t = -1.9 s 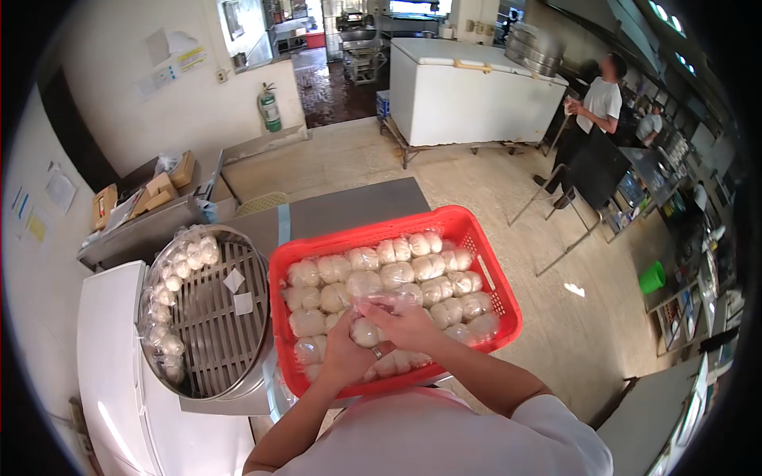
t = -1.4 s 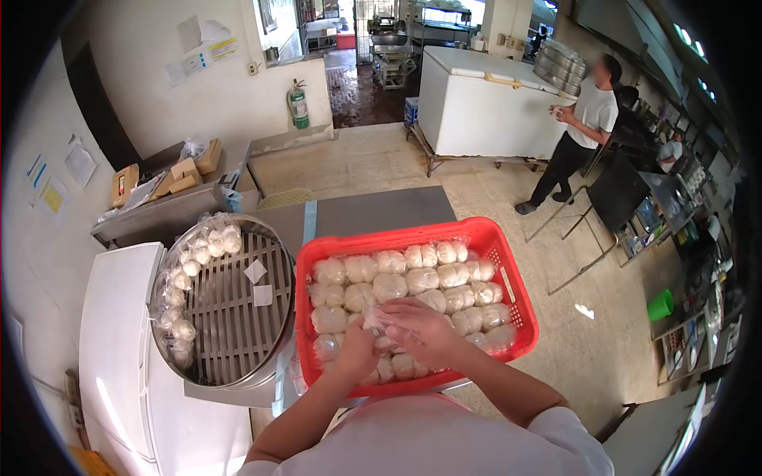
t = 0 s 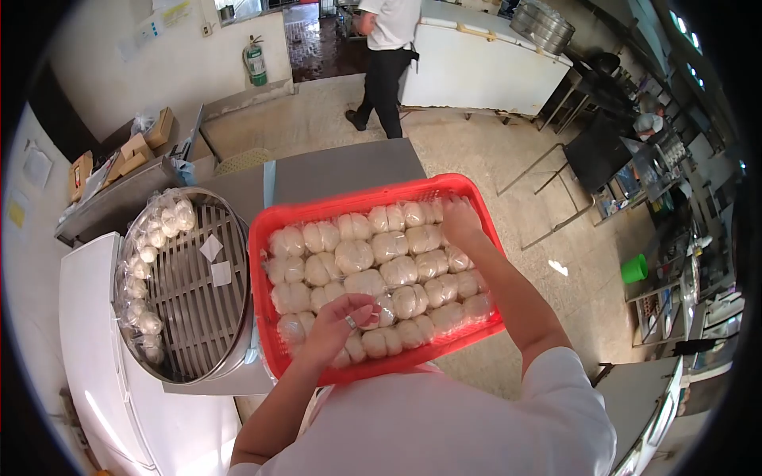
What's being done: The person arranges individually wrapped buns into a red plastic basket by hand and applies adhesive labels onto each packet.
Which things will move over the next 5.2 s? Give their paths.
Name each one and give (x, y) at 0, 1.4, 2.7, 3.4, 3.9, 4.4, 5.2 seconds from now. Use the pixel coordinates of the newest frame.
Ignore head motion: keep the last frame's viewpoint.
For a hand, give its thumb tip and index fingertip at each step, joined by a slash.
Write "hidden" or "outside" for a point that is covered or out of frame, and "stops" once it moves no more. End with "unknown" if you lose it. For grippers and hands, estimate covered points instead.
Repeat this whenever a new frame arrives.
long label strip with blue backing: (268, 196) (263, 268) (263, 300) (246, 336) (199, 312) (248, 378) (287, 411)
left hand: (368, 307)/(375, 302) (271, 341)/(255, 329) (264, 354)/(255, 348) (249, 415)/(247, 413) (145, 302)/(167, 304) (241, 393)/(245, 389) (267, 410)/(287, 406)
right hand: (447, 217)/(446, 205) (322, 296)/(323, 292) (343, 350)/(344, 347) (235, 382)/(238, 368) (284, 411)/(286, 406) (332, 437)/(334, 413) (309, 467)/(305, 461)

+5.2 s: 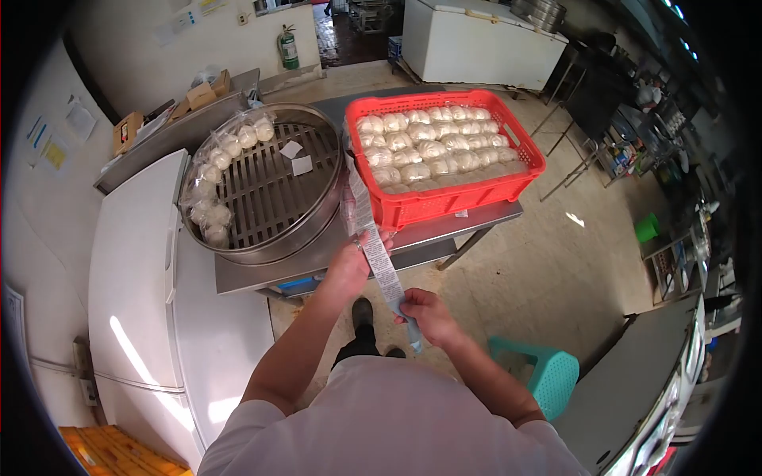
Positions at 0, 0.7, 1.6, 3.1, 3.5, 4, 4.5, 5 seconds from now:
long label strip with blue backing: (375, 248) (352, 197) (369, 182) (363, 175) (364, 175) (366, 174) (356, 171) (350, 169)
left hand: (363, 230)/(381, 231) (358, 211)/(371, 218) (363, 179)/(369, 176) (363, 171)/(371, 173) (362, 172)/(371, 172) (363, 169)/(371, 169) (347, 164)/(355, 162) (338, 160)/(348, 160)
right hand: (399, 305)/(394, 301) (361, 225)/(364, 214) (425, 121)/(423, 116) (394, 144)/(397, 135) (413, 130)/(412, 128) (381, 124)/(378, 110) (371, 152)/(362, 136) (395, 180)/(390, 170)

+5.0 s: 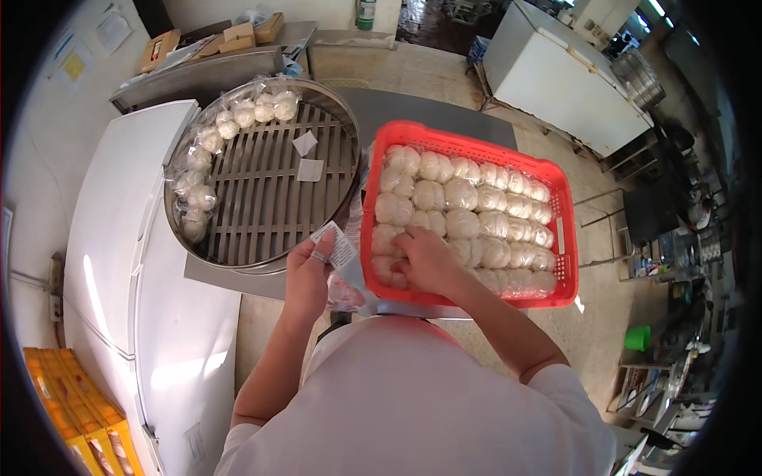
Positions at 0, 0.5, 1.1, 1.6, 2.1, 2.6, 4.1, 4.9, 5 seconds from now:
long label strip with blue backing: (338, 250) (351, 259) (348, 260) (351, 253) (357, 251) (343, 253) (336, 254) (349, 252) (349, 245)
white printed adhesive label: (326, 236) (343, 246) (381, 210) (404, 155) stops
white printed adhesive label: hidden hidden hidden (337, 230) (350, 230) (397, 201) (393, 177) stops
white printed adhesive label: hidden hidden hidden hidden hidden hidden (378, 226) (390, 200) (390, 200)
left hand: (327, 232)/(341, 235) (343, 242)/(358, 243) (330, 237)/(343, 236) (341, 238)/(350, 236) (337, 225)/(354, 225) (325, 222)/(340, 222) (320, 227)/(331, 227) (337, 238)/(354, 240) (341, 237)/(357, 241)
right hand: (397, 263)/(398, 246) (360, 264)/(364, 247) (393, 214)/(394, 209) (413, 148)/(428, 142) (361, 238)/(358, 220) (397, 201)/(399, 199) (387, 229)/(392, 228) (377, 234)/(376, 210) (362, 250)/(360, 229)

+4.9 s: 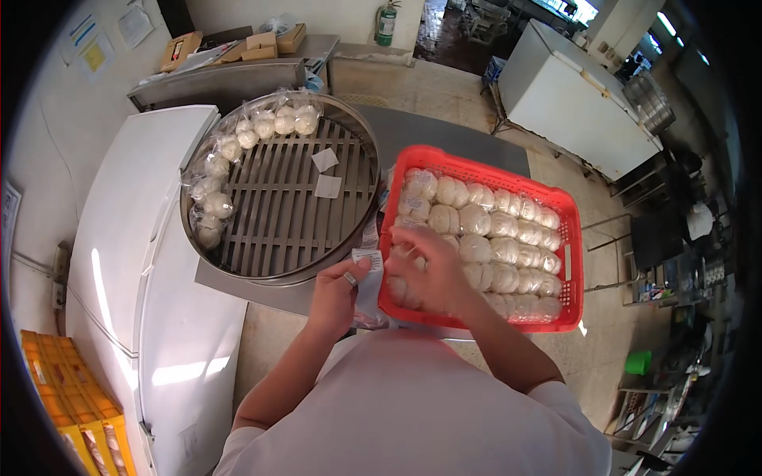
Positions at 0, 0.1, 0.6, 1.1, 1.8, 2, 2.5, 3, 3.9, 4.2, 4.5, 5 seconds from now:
long label strip with blue backing: (368, 274) (369, 267) (365, 282) (354, 281) (362, 269) (369, 270) (370, 278) (376, 280) (359, 270) (374, 263) (389, 279) (392, 275)
white printed adhesive label: (367, 257) (372, 257) (378, 307) (402, 258) (402, 256) hidden hidden hidden (406, 258) stops
white printed adhesive label: hidden hidden hidden hidden (360, 257) (365, 257) (369, 265) (374, 269) (406, 290) stops
white printed adhesive label: hidden hidden hidden hidden hidden hidden hidden hidden hidden (371, 250) (396, 267) (400, 280)
left hand: (358, 260)/(373, 262) (361, 258)/(376, 263) (354, 253)/(367, 251) (333, 245)/(347, 247) (349, 253)/(361, 257) (363, 257)/(371, 262) (354, 254)/(370, 252) (362, 257)/(376, 257) (339, 241)/(359, 241) (364, 256)/(379, 261) (379, 257)/(394, 261) (381, 256)/(394, 262)
right hand: (397, 259)/(397, 235) (382, 273)/(382, 253) (388, 303)/(384, 299) (407, 258)/(414, 251) (399, 252)/(414, 239) (388, 267)/(391, 246) (386, 281)/(384, 274) (388, 277)/(384, 264) (420, 279)/(430, 265) (406, 273)/(413, 253) (397, 281)/(401, 264) (411, 282)/(409, 281)

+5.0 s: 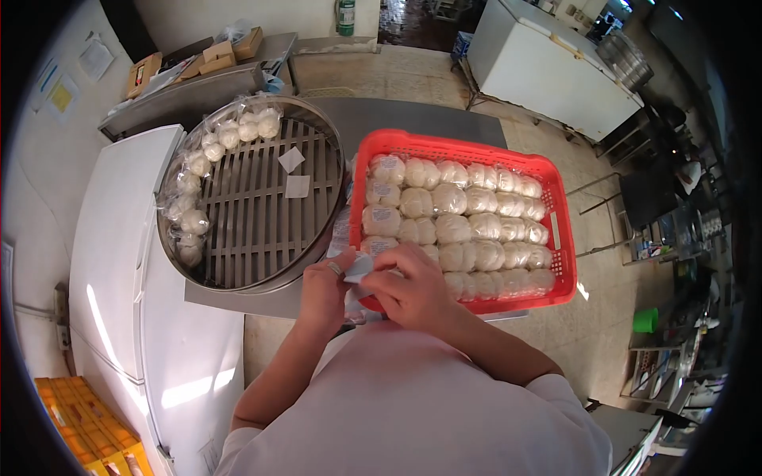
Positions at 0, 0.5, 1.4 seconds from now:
white printed adhesive label: (361, 276) (423, 168) (427, 166)
left hand: (345, 252)/(361, 255) (340, 247)/(357, 251) (358, 247)/(375, 248)
right hand: (376, 275)/(372, 275) (423, 165)/(433, 163) (379, 267)/(377, 246)

